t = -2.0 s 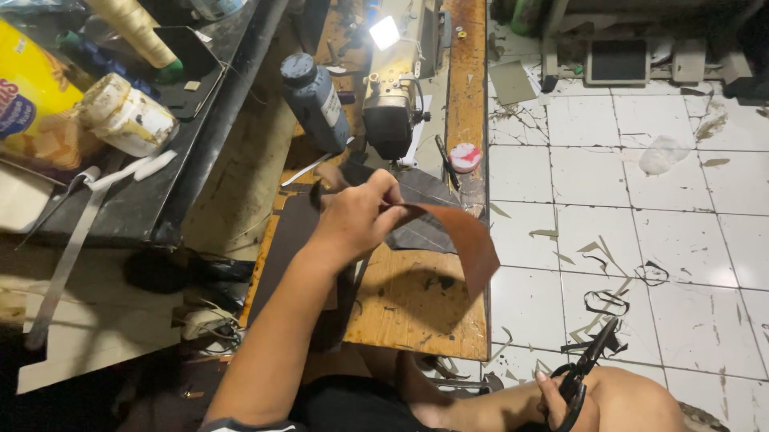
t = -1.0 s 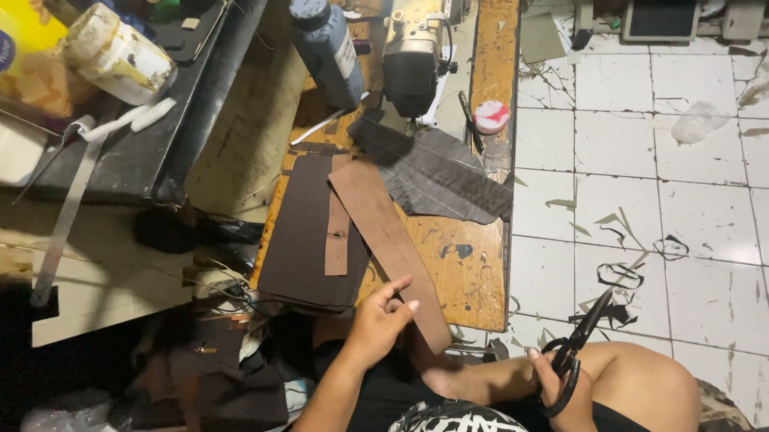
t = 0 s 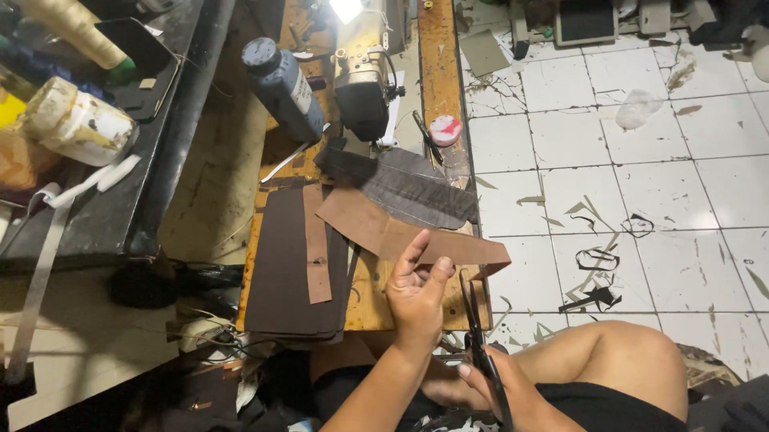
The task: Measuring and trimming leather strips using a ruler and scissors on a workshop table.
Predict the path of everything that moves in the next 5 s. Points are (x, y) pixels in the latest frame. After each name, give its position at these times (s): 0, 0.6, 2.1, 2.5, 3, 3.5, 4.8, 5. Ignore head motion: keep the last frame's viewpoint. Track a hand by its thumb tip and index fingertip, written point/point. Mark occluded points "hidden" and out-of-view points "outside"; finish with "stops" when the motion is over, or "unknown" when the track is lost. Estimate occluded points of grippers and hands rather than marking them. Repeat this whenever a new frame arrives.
black scissors: (478, 344) (477, 331) (437, 334) (428, 335) (425, 334) (472, 351) (458, 367) (458, 368)
long brown leather strip: (408, 240) (416, 256) (377, 267) (370, 266) (364, 252) (364, 244) (378, 258) (377, 258)
left hand: (447, 261)/(424, 235) (459, 279)/(440, 251) (407, 291)/(390, 269) (398, 292)/(380, 271) (386, 293)/(372, 274) (380, 277)/(369, 253) (408, 311)/(389, 272) (406, 310)/(389, 272)
right hand: (461, 365)/(449, 364) (457, 341)/(464, 347) (422, 350)/(443, 366) (413, 351)/(435, 364) (406, 355)/(428, 374) (455, 366)/(447, 348) (445, 386)/(464, 388) (447, 386)/(466, 387)

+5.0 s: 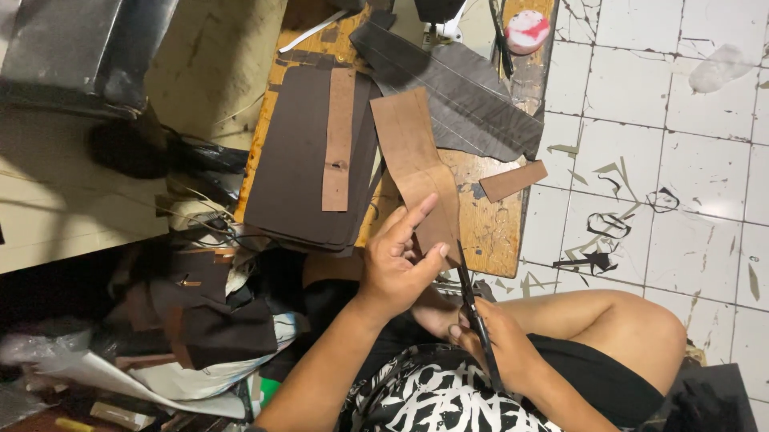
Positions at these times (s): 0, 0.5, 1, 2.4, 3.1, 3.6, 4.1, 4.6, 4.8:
long brown leather strip: (421, 178) (418, 177) (419, 175) (422, 176) (428, 181) (429, 181) (430, 181) (426, 188) (429, 193)
left hand: (441, 245)/(433, 198) (439, 243)/(431, 196) (441, 242)/(433, 194) (446, 245)/(439, 199) (453, 261)/(448, 212) (455, 263)/(449, 214) (454, 264)/(449, 216) (443, 250)/(427, 195) (445, 257)/(435, 201)
right hand: (458, 327)/(476, 331) (454, 326)/(471, 332) (456, 326)/(485, 338) (452, 325)/(492, 344) (453, 317)/(475, 336) (450, 322)/(489, 339) (452, 321)/(485, 341) (448, 327)/(483, 348) (446, 322)/(479, 340)

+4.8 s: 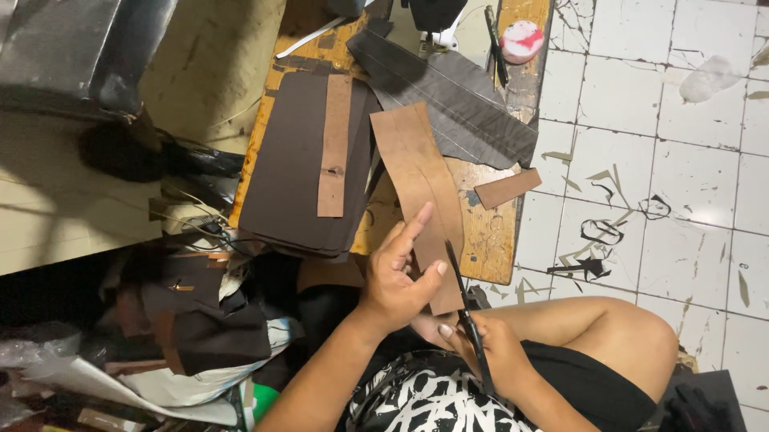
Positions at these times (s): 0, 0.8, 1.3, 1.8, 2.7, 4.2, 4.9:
long brown leather strip: (423, 199) (431, 205) (430, 205) (429, 216) (438, 224) (441, 243) (441, 243)
right hand: (441, 328)/(473, 347) (441, 330)/(479, 347) (441, 332)/(481, 348) (443, 337)/(473, 358) (450, 332)/(477, 350) (454, 340)/(473, 347) (461, 344)/(475, 352)

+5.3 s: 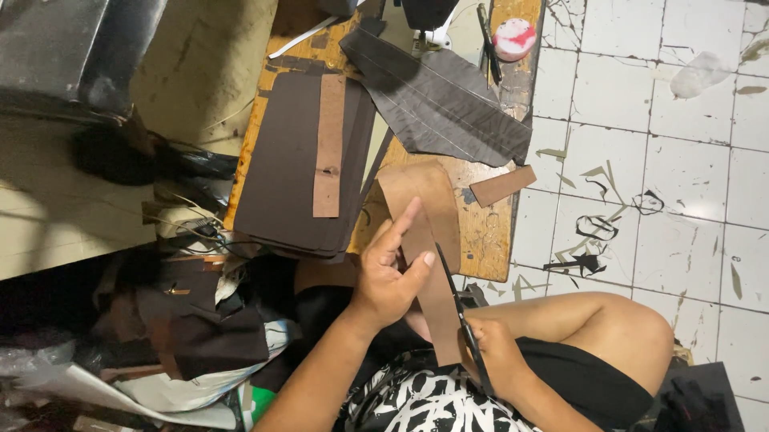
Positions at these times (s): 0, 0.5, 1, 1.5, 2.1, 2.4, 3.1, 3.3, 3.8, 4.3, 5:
long brown leather strip: (425, 244) (431, 246) (435, 243) (435, 243) (443, 251) (444, 255) (434, 241) (428, 232) (440, 246) (440, 245) (431, 241)
left hand: (429, 255)/(416, 203) (436, 267)/(428, 211) (438, 268)/(429, 213) (440, 267)/(429, 213) (448, 280)/(442, 225) (450, 283)/(443, 227) (435, 260)/(427, 221) (435, 262)/(417, 210) (446, 277)/(435, 223) (444, 275)/(431, 223) (433, 259)/(421, 208)
right hand: (467, 347)/(480, 351) (455, 332)/(462, 342) (448, 339)/(471, 346) (458, 337)/(478, 347) (451, 328)/(451, 337) (449, 335)/(463, 348) (451, 347)/(466, 352) (447, 336)/(463, 350) (448, 334)/(453, 342) (448, 343)/(478, 349) (452, 338)/(465, 355)

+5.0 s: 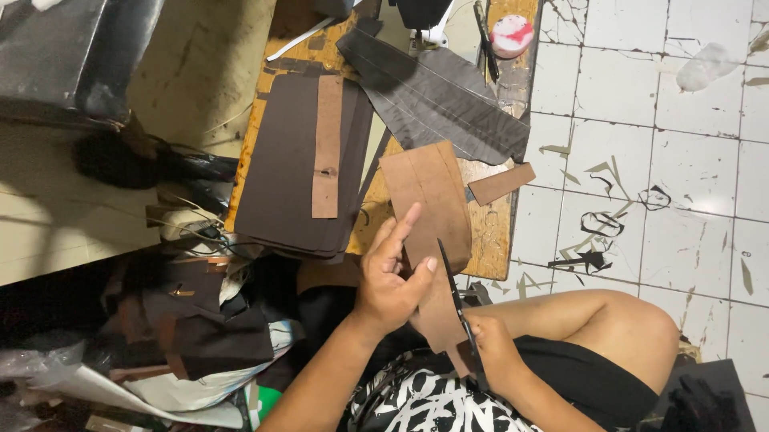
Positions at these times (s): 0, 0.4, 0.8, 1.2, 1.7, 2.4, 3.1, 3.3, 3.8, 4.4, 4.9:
black scissors: (460, 312) (466, 310) (466, 310) (465, 310) (461, 313) (464, 311) (457, 309) (459, 310) (463, 308) (461, 306) (456, 295)
long brown leather strip: (428, 240) (440, 253) (439, 253) (441, 253) (430, 249) (438, 259) (437, 272) (437, 281) (442, 294) (440, 295) (433, 290)
left hand: (430, 259)/(417, 208) (442, 274)/(435, 222) (443, 274)/(434, 223) (444, 276)/(432, 224) (426, 257)/(417, 207) (436, 270)/(429, 221) (430, 256)/(419, 211) (433, 257)/(421, 213) (439, 268)/(431, 222) (436, 272)/(426, 225) (432, 265)/(426, 218)
right hand: (452, 337)/(466, 354) (457, 335)/(461, 342) (449, 348)/(476, 346) (453, 341)/(477, 348) (453, 318)/(463, 361) (459, 341)/(474, 361) (457, 342)/(468, 357) (458, 330)/(469, 349) (452, 333)/(467, 352) (455, 316)/(478, 340) (452, 315)/(471, 323)

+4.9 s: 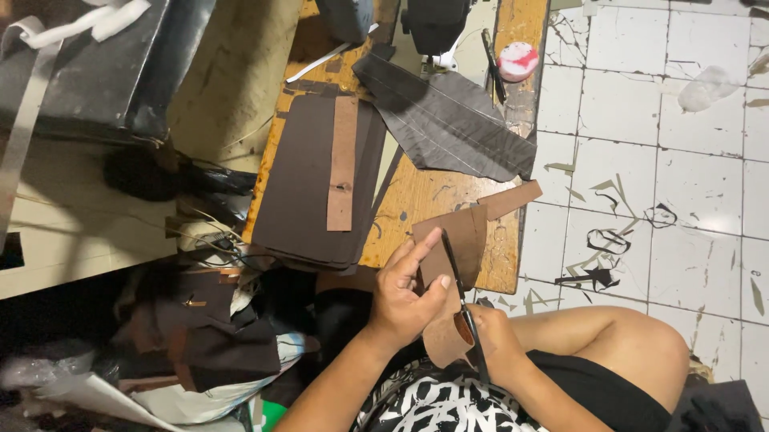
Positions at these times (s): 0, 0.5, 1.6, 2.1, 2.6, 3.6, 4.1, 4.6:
black scissors: (465, 307) (462, 299) (458, 224) (461, 229) (464, 224) (497, 235) (542, 249) (524, 258)
long brown leather strip: (445, 300) (439, 293) (393, 211) (286, 190) (337, 172) (323, 179) stops
left hand: (443, 276)/(437, 230) (440, 268)/(432, 224) (382, 187)/(327, 136) (294, 129)/(265, 73) (320, 92)/(271, 60) (445, 254)/(430, 214) (449, 262)/(434, 224) (416, 266)/(409, 221)
right hand: (460, 327)/(479, 335) (462, 331)/(476, 332) (433, 273)/(446, 267) (432, 247)/(462, 267) (436, 245)/(468, 265) (461, 251)/(470, 271) (488, 258)/(491, 288) (478, 271)/(485, 304)

